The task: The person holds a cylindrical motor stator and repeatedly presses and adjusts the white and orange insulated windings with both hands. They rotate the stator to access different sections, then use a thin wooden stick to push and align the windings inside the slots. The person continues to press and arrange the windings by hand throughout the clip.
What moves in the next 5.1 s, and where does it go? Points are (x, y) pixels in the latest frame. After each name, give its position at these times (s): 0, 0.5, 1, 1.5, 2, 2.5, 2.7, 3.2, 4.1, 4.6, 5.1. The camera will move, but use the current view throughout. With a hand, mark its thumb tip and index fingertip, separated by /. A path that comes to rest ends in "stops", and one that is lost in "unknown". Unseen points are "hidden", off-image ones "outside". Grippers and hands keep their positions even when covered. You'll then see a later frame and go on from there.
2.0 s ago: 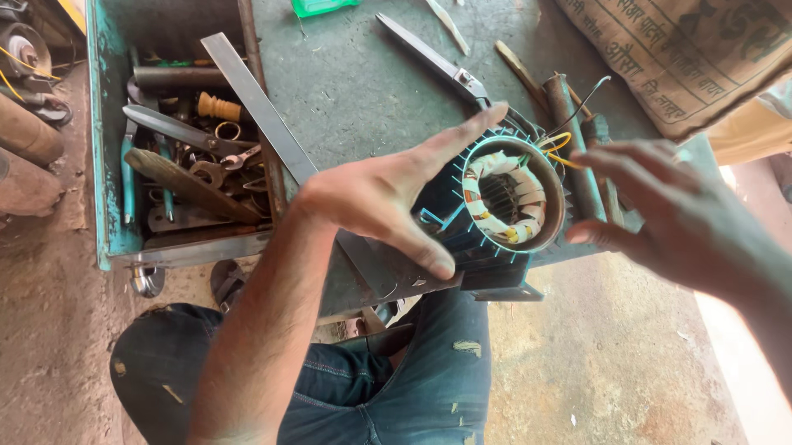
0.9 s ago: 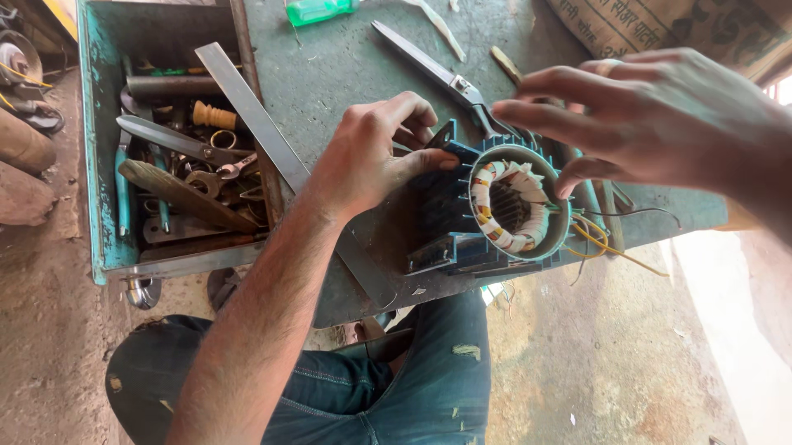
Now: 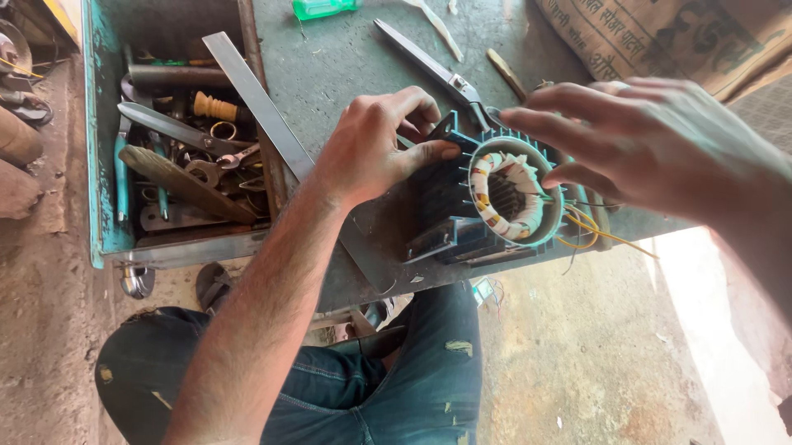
blue finned motor stator with white and orange windings: (501, 195) (505, 199) (500, 197) (500, 195) (497, 196) (483, 200) (485, 197) (487, 216) (499, 209) (498, 214) (499, 216)
left hand: (458, 155)/(437, 123) (459, 159)/(437, 125) (456, 157)/(435, 126) (457, 155)/(434, 125) (453, 157)/(429, 127) (417, 155)/(429, 121) (417, 155)/(429, 124) (418, 172)/(429, 135) (414, 168)/(427, 131) (434, 130)/(433, 104) (520, 307)/(492, 175)
right hand: (542, 190)/(502, 121) (576, 231)/(550, 161) (556, 239)/(527, 172) (545, 255)/(528, 161) (545, 253)/(523, 151) (620, 76)/(513, 99) (535, 60)/(465, 91) (473, 50)/(413, 69) (437, 69)/(389, 102) (437, 79)/(397, 115) (437, 79)/(395, 109)

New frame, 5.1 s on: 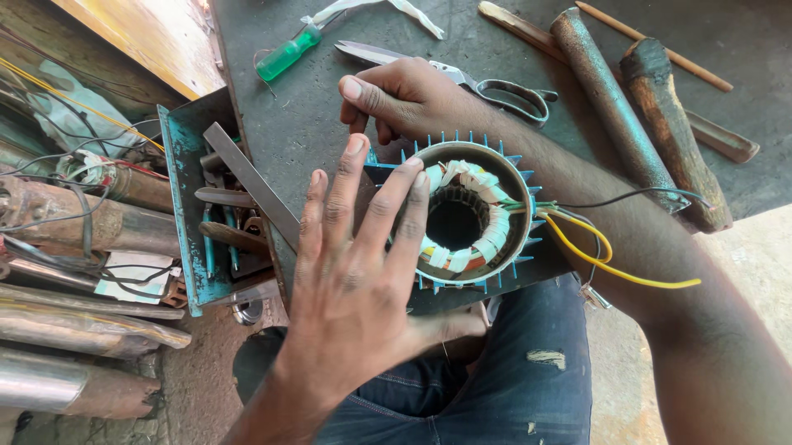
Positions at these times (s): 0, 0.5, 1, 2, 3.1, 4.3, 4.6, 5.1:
blue finned motor stator with white and orange windings: (458, 218) (459, 217) (453, 217) (396, 196) (421, 198) (422, 193) (431, 189) (438, 185)
thin wooden stick: (655, 47) (655, 47) (655, 47) (655, 47) (685, 6) (423, 215) (418, 212) (447, 209)
left hand: (486, 331)/(416, 178) (468, 300)/(411, 180) (447, 304)/(448, 192) (347, 231)/(281, 154) (368, 112)/(371, 103) (368, 130)/(380, 140) (377, 136)/(393, 142) (381, 137)/(401, 142)
right hand: (347, 89)/(352, 124) (349, 85)/(347, 127) (354, 92)/(345, 105) (433, 49)/(368, 102) (694, 8)/outside (421, 211)/(421, 187) (412, 195)/(403, 189) (450, 185)/(433, 185)

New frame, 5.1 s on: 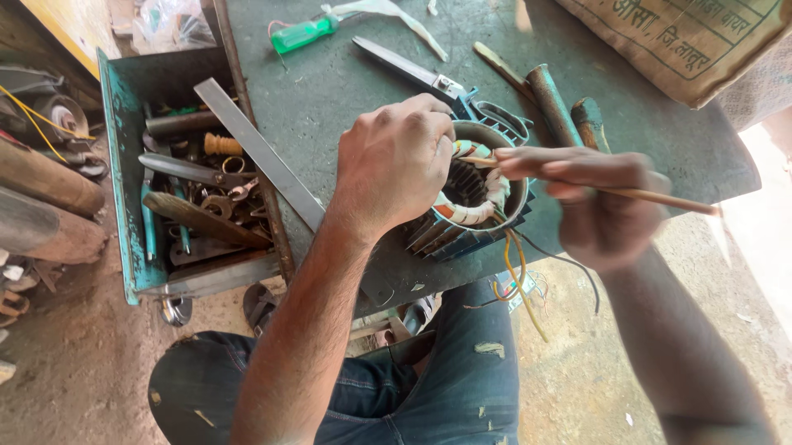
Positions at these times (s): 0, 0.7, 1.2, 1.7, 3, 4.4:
thin wooden stick: (592, 185) (559, 201) (558, 202) (563, 199) (564, 173) (541, 201)
left hand: (444, 130)/(450, 139) (445, 133)/(451, 136) (443, 131)/(447, 139) (440, 135)/(443, 139) (441, 135)/(442, 142) (488, 161)/(459, 146)
right hand: (556, 173)/(548, 171) (531, 198)/(527, 180) (527, 197)/(529, 178) (538, 200)/(538, 180) (554, 141)/(556, 118) (518, 285)/(473, 149)

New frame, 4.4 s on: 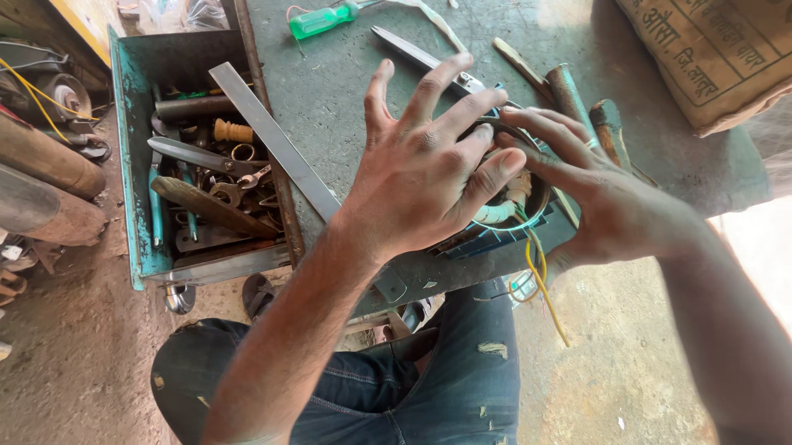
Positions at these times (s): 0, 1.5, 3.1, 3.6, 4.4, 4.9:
blue finned motor stator with white and orange windings: (497, 183) (503, 198) (469, 188) stops
left hand: (514, 159)/(482, 144) (496, 166)/(476, 168) (427, 49)/(434, 48) (433, 53)/(436, 69) (444, 40)/(438, 68) (451, 46)/(441, 45)
right hand: (536, 285)/(496, 147) (513, 250)/(483, 156) unknown

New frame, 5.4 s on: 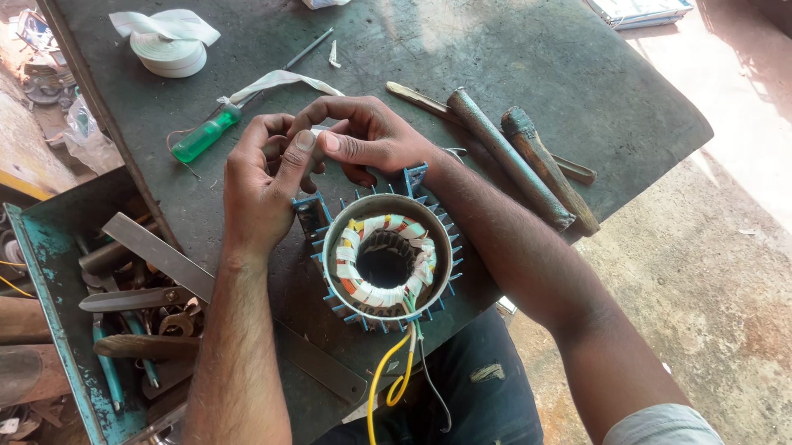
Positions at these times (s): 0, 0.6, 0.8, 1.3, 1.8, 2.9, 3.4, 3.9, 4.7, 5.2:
blue finned motor stator with white and orange windings: (386, 257) (386, 257) (386, 257) (374, 263) (366, 249) (375, 265) (382, 270) (382, 264) (339, 273) (348, 284)
left hand: (306, 133)/(305, 128) (291, 134)/(304, 138) (279, 135)/(306, 133) (223, 135)/(288, 123) (202, 145)/(253, 132) (268, 185)/(266, 166) (296, 211)/(298, 208) (307, 186)/(299, 198) (262, 193)/(260, 176) (264, 204)/(263, 186)
right hand: (328, 138)/(294, 131) (316, 153)/(285, 139) (324, 148)/(287, 142) (420, 47)/(370, 149) (486, 62)/(389, 116) (390, 154)/(348, 169) (410, 179)/(361, 180) (403, 163)/(354, 170) (332, 154)/(332, 174) (355, 171)/(341, 177)

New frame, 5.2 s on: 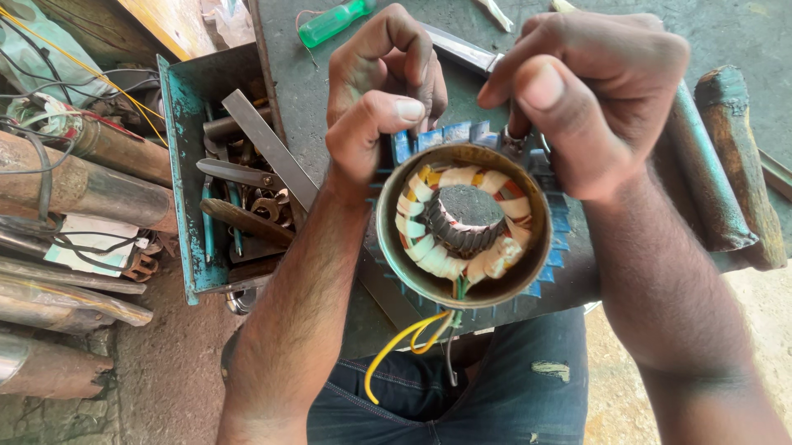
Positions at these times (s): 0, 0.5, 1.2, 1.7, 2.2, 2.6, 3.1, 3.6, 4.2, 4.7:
blue finned motor stator with white and orange windings: (468, 222) (538, 213) (540, 212) (509, 216) (503, 163) (498, 152) (490, 145) (477, 163) stops
left hand: (406, 102)/(409, 82) (491, 144)/(478, 143) (494, 189)/(482, 179) (447, 193)/(437, 168) (426, 35)/(425, 59) (419, 35)/(422, 60) (406, 24)/(421, 58) (406, 45)/(416, 63) (409, 44)/(425, 42) (411, 46)/(429, 41)
right hand: (553, 75)/(507, 90) (636, 151)/(576, 83) (705, 152)/(574, 112) (622, 203)/(526, 153) (544, 1)/(513, 46) outside/(502, 42) outside/(504, 39) outside/(518, 42) outside/(517, 23) outside/(510, 47)

